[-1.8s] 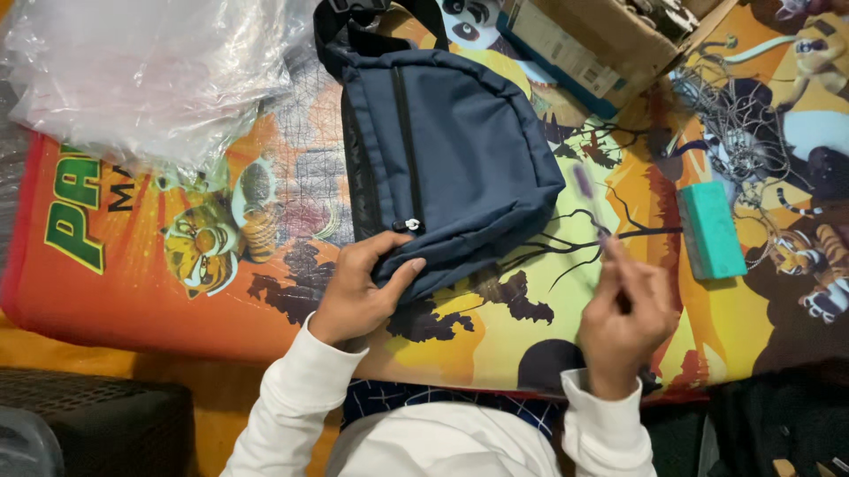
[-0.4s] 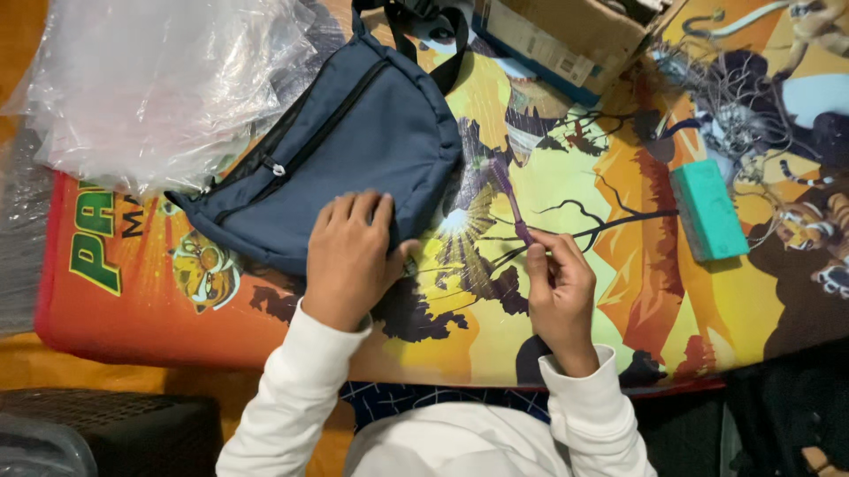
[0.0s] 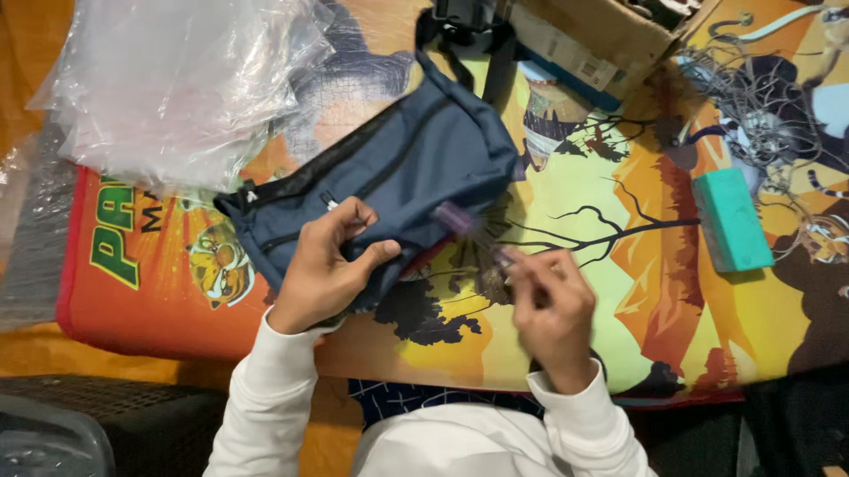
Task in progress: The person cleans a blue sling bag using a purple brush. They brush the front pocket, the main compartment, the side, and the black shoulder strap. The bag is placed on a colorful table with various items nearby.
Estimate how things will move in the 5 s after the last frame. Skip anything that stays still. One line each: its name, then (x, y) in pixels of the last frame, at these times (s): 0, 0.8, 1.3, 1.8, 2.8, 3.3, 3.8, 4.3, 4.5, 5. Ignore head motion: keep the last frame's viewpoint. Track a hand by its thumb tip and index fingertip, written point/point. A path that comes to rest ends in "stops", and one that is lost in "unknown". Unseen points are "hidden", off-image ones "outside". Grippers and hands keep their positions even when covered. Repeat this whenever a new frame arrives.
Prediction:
blue sling bag: (385, 186) (386, 212) (378, 225) (435, 247) (413, 226) stops
purple toothbrush: (494, 249) (592, 233) (600, 230) (490, 236) (424, 142) (392, 180) (391, 158) (424, 118) (379, 229) (401, 166)
left hand: (399, 242)/(376, 235) (403, 303)/(393, 311) (444, 307)/(483, 280) (457, 360)/(480, 346) (406, 303)/(339, 229) (329, 172)/(325, 168) (317, 168)/(322, 172) (317, 171)/(326, 172) stops
right hand: (515, 264)/(508, 252) (606, 249)/(611, 241) (612, 247)/(615, 233) (513, 239)/(517, 232) (464, 169)/(431, 144) (421, 186)/(396, 174) (424, 173)/(398, 160) (454, 136)/(439, 127) (407, 224)/(386, 225) (434, 173)/(418, 178)

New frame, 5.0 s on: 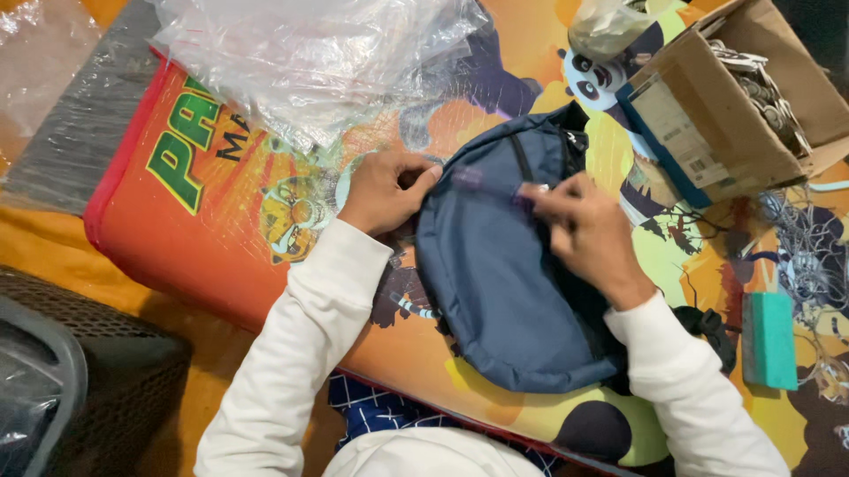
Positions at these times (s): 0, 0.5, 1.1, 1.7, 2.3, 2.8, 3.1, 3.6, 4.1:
purple toothbrush: (515, 192) (535, 166) (552, 163) (570, 167) (595, 192) (535, 238) (508, 255) (585, 217) (528, 277)
right hand: (545, 210)/(528, 209) (558, 189)/(541, 173) (578, 200)/(562, 170) (598, 194)/(580, 171) (609, 217)/(602, 215) (573, 279)/(535, 242) (557, 292)/(513, 255) (615, 266)/(589, 217) (575, 307)/(521, 277)

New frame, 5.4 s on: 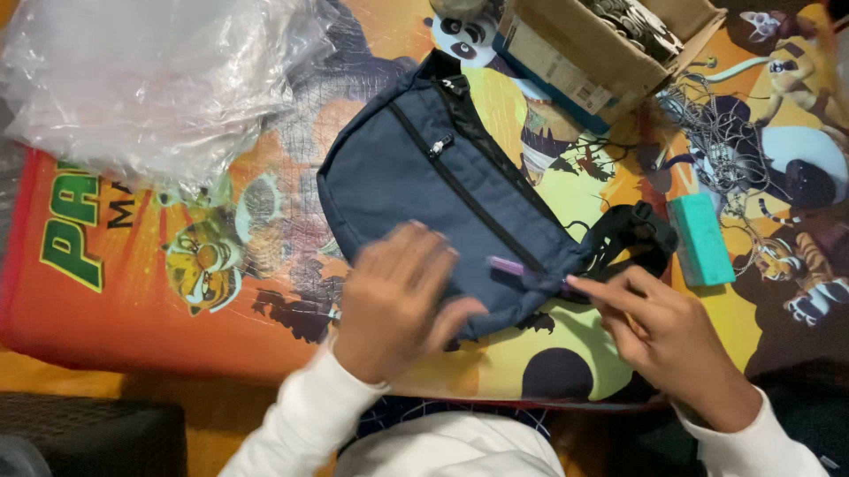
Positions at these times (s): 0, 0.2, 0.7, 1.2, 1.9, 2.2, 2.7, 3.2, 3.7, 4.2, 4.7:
blue sling bag: (438, 201) (440, 197) (447, 203) (434, 199) (418, 200) (417, 200) (417, 202) (415, 203) (424, 202) (425, 202) (406, 203)
purple toothbrush: (557, 281) (582, 278) (620, 257) (498, 299) (404, 169) (418, 166) (414, 161) (473, 279) (571, 198) (555, 237) (525, 252)
left hand: (489, 307)/(451, 257) (504, 323)/(476, 295) (508, 348)/(479, 299) (394, 312)/(410, 311) (384, 313)/(393, 314) (385, 314)/(391, 318) (391, 313)/(390, 320) (389, 311)/(376, 323) (391, 314)/(391, 316) (397, 320)/(393, 313) (489, 285)/(437, 220)
right hand: (603, 309)/(569, 278) (632, 313)/(592, 280) (656, 305)/(628, 255) (526, 305)/(505, 289) (418, 167)/(412, 161) (444, 175)/(427, 165) (455, 184)/(411, 162) (510, 271)/(474, 273) (633, 234)/(589, 194) (589, 242)/(564, 231) (579, 255)/(533, 246)

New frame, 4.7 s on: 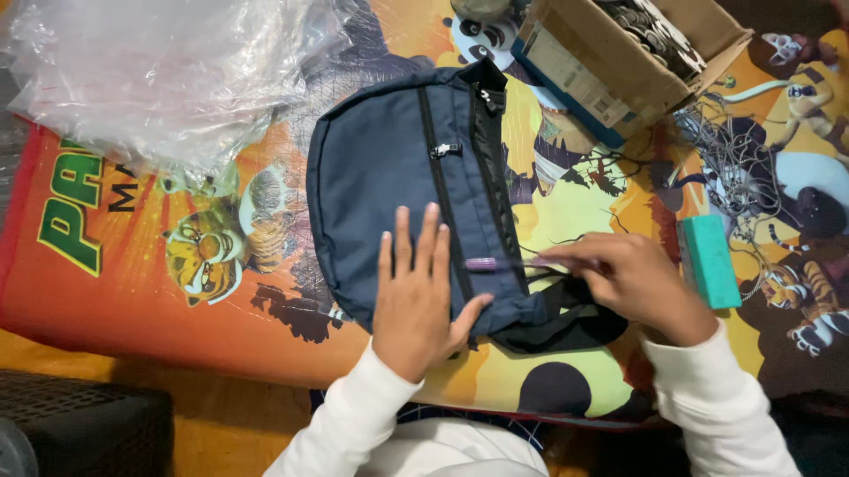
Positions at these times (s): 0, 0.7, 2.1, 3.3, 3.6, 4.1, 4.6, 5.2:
purple toothbrush: (531, 262) (502, 159) (500, 147) (508, 256) (504, 218) (445, 179) (464, 117) (491, 223)
left hand: (493, 294)/(444, 225) (489, 300)/(445, 228) (488, 306)/(446, 230) (491, 298)/(431, 223) (491, 300)/(421, 222) (489, 300)/(433, 276) (490, 298)/(433, 279) (482, 307)/(431, 285)
right hand: (585, 269)/(539, 257) (532, 164)/(513, 153) (533, 157)/(511, 144) (543, 254)/(519, 251) (536, 226)/(514, 221) (498, 199)/(448, 173) (503, 153)/(474, 116) (511, 218)/(490, 214)

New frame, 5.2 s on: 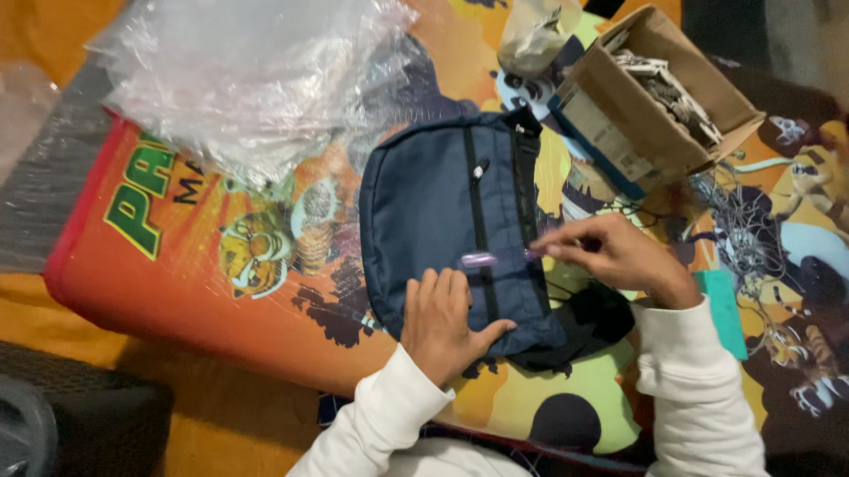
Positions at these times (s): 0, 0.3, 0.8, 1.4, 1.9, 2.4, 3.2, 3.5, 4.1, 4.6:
blue sling bag: (454, 232) (452, 228) (451, 226) (459, 230) (453, 234) (457, 230) (473, 212) (479, 225) stops
purple toothbrush: (525, 254) (574, 246) (542, 255) (477, 171) (438, 218) (513, 232) (592, 227) (560, 248) (543, 248) (539, 257)
left hand: (509, 332)/(465, 305) (507, 332)/(465, 305) (510, 329)/(467, 305) (512, 331)/(468, 305) (516, 324)/(465, 307) (518, 325)/(466, 309) (477, 312)/(471, 253) (456, 323)/(471, 257) (457, 324)/(470, 258) (475, 293)/(457, 252)
right hand: (544, 252)/(525, 246) (593, 259)/(582, 245) (570, 262)/(557, 248) (508, 200)/(485, 179) (498, 238)/(445, 215) (564, 251)/(520, 231) (632, 259)/(603, 233) (606, 265)/(570, 243) (581, 271)/(549, 243) (585, 283)/(547, 257)

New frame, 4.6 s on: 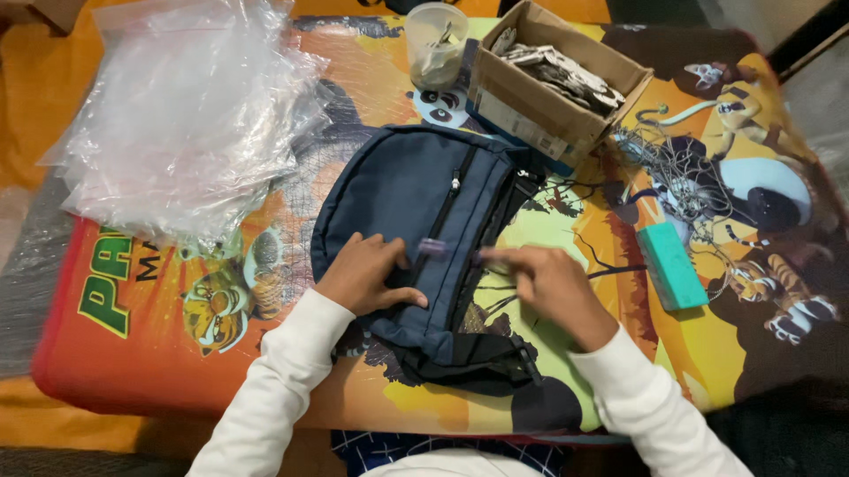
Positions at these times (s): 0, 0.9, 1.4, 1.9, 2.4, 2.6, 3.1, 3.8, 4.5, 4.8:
purple toothbrush: (475, 253) (368, 255) (377, 203) (428, 188) (425, 245) (478, 242) (511, 216) (473, 184) (413, 254) (486, 257)
left hand: (424, 301)/(401, 267) (317, 294)/(311, 274) (337, 287)/(321, 279) (335, 284)/(324, 281) (328, 284)/(325, 281) (327, 288)/(324, 278) stops
right hand: (522, 267)/(482, 252) (415, 239)/(375, 248) (421, 215)/(382, 204) (472, 214)/(438, 191) (467, 261)/(427, 250) (514, 269)/(491, 250) (548, 251)/(520, 223) (510, 209)/(483, 185) (467, 272)/(423, 256) (532, 273)/(494, 257)

